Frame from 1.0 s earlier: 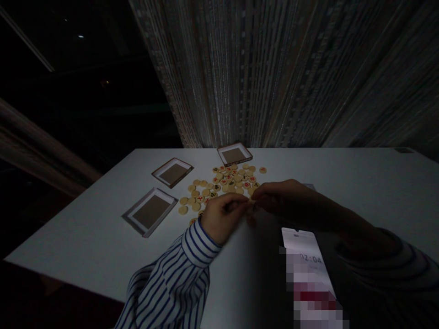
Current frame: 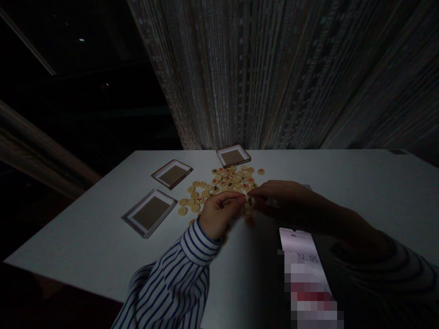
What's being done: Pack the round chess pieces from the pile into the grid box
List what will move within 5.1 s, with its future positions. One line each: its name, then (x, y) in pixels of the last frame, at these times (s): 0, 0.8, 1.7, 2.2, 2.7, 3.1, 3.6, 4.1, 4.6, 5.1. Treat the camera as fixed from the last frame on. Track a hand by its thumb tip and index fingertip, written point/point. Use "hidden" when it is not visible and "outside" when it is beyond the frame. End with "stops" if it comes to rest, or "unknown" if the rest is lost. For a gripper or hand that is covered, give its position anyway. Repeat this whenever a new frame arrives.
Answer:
round wooden chess piece with dark character: (250, 200) (267, 199) (288, 189) (285, 191) (287, 198) (286, 203) hidden hidden hidden hidden
left hand: (249, 201)/(244, 198) (270, 200)/(261, 198) (284, 191)/(287, 186) (284, 192)/(281, 182) (270, 196)/(272, 192) (270, 199)/(273, 195) (270, 199)/(273, 196) (270, 200)/(273, 196) (270, 201)/(273, 197) (268, 197)/(271, 193)
right hand: (257, 207)/(248, 201) (271, 205)/(259, 197) (294, 194)/(281, 188) (290, 194)/(278, 190) (297, 201)/(289, 200) (295, 203)/(291, 206) (294, 204)/(293, 207) (296, 204)/(293, 208) (297, 205)/(295, 210) (299, 195)/(300, 202)

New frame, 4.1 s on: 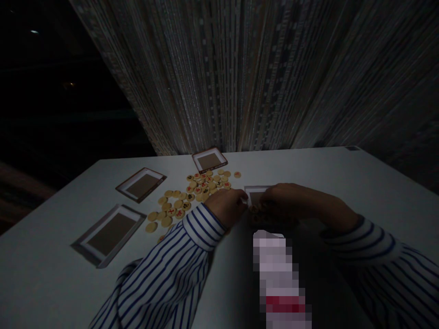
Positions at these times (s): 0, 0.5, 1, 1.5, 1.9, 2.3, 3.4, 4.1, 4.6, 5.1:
left hand: (243, 205)/(247, 200) (244, 206)/(247, 201) (241, 203)/(245, 198) (217, 183)/(219, 187) (211, 179)/(206, 185) (190, 176)/(193, 178) (225, 191)/(224, 188) (237, 192)/(230, 185) (235, 192)/(230, 187) (232, 189)/(229, 186)
right hand: (269, 206)/(267, 210) (270, 207)/(269, 212) (271, 197)/(272, 204) (272, 193)/(272, 198) (263, 196)/(263, 201) (251, 189)/(246, 192) (250, 177)/(247, 178) stops

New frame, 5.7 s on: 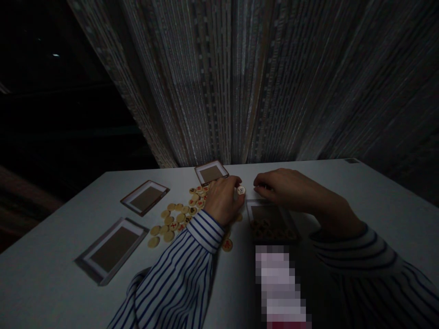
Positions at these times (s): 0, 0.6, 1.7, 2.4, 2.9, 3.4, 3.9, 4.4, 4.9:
round wooden chess piece with dark character: (241, 190) (244, 186) (252, 190) (257, 193) (262, 200) (266, 206) (267, 209) (268, 211) (273, 212)
left hand: (241, 193)/(240, 185) (247, 191)/(245, 178) (253, 188)/(247, 185) (254, 192)/(258, 188) (261, 197)/(264, 198) (265, 204)/(269, 203) (263, 207)/(263, 204) (264, 208)/(262, 206) (253, 207)/(255, 206)
right hand: (257, 188)/(257, 190) (252, 184)/(249, 185) (255, 186)/(248, 190) (265, 197)/(253, 190) (268, 204)/(260, 201) (272, 211)/(264, 207) (275, 214)/(267, 210) (276, 216)/(266, 211) (281, 216)/(274, 215)

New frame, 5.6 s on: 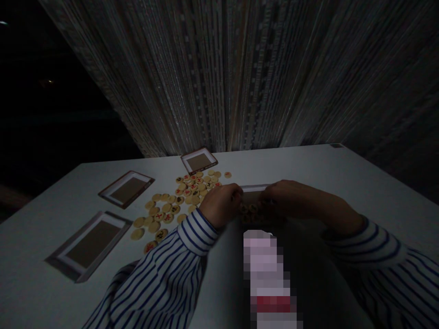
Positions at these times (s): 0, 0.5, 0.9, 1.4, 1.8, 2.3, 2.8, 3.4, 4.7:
left hand: (239, 196)/(242, 196) (239, 198)/(243, 197) (239, 199)/(243, 199) (241, 199)/(245, 199) (244, 206)/(251, 202) (247, 212)/(254, 208) stops

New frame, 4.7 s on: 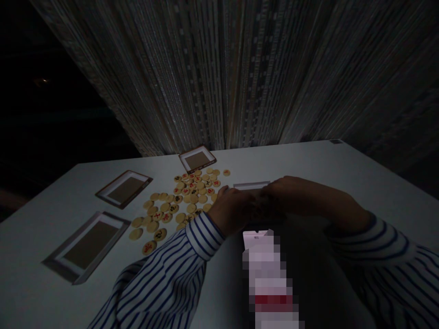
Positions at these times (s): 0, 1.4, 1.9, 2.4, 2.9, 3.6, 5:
left hand: (248, 210)/(253, 204) (199, 164)/(197, 168) (166, 160)/(172, 159) (155, 144)/(142, 177) (151, 163)/(150, 173) (152, 166)/(155, 170) (156, 255)/(160, 240)
right hand: (272, 201)/(267, 203) (262, 177)/(260, 179) (229, 177)/(228, 179) (235, 175)/(236, 176) (238, 180)/(237, 181) (237, 186)/(229, 184) (204, 221)/(210, 227)

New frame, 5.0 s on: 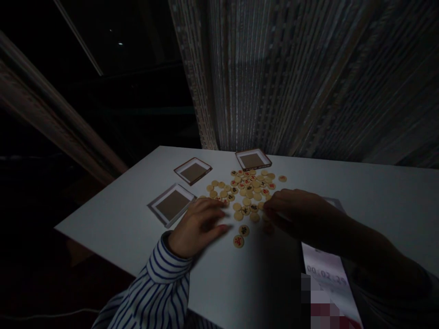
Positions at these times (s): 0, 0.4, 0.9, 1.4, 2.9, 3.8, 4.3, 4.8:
round wooden chess piece with dark cross-like character: (224, 230) (224, 230) (223, 230) (225, 228) (233, 210) (296, 189) (295, 194) (298, 205)
left hand: (228, 228)/(230, 218) (226, 239)/(224, 221) (226, 238)/(225, 224) (228, 236)/(227, 222) (238, 217)/(237, 201) (300, 198)/(294, 184) (302, 202)/(291, 189) (302, 217)/(292, 199)
right hand: (273, 215)/(276, 222) (262, 223)/(261, 227) (261, 231)/(256, 231) (262, 229)/(259, 230) (274, 221)/(274, 229) (312, 215)/(300, 216) (339, 212)/(328, 210) (353, 216)/(345, 211)

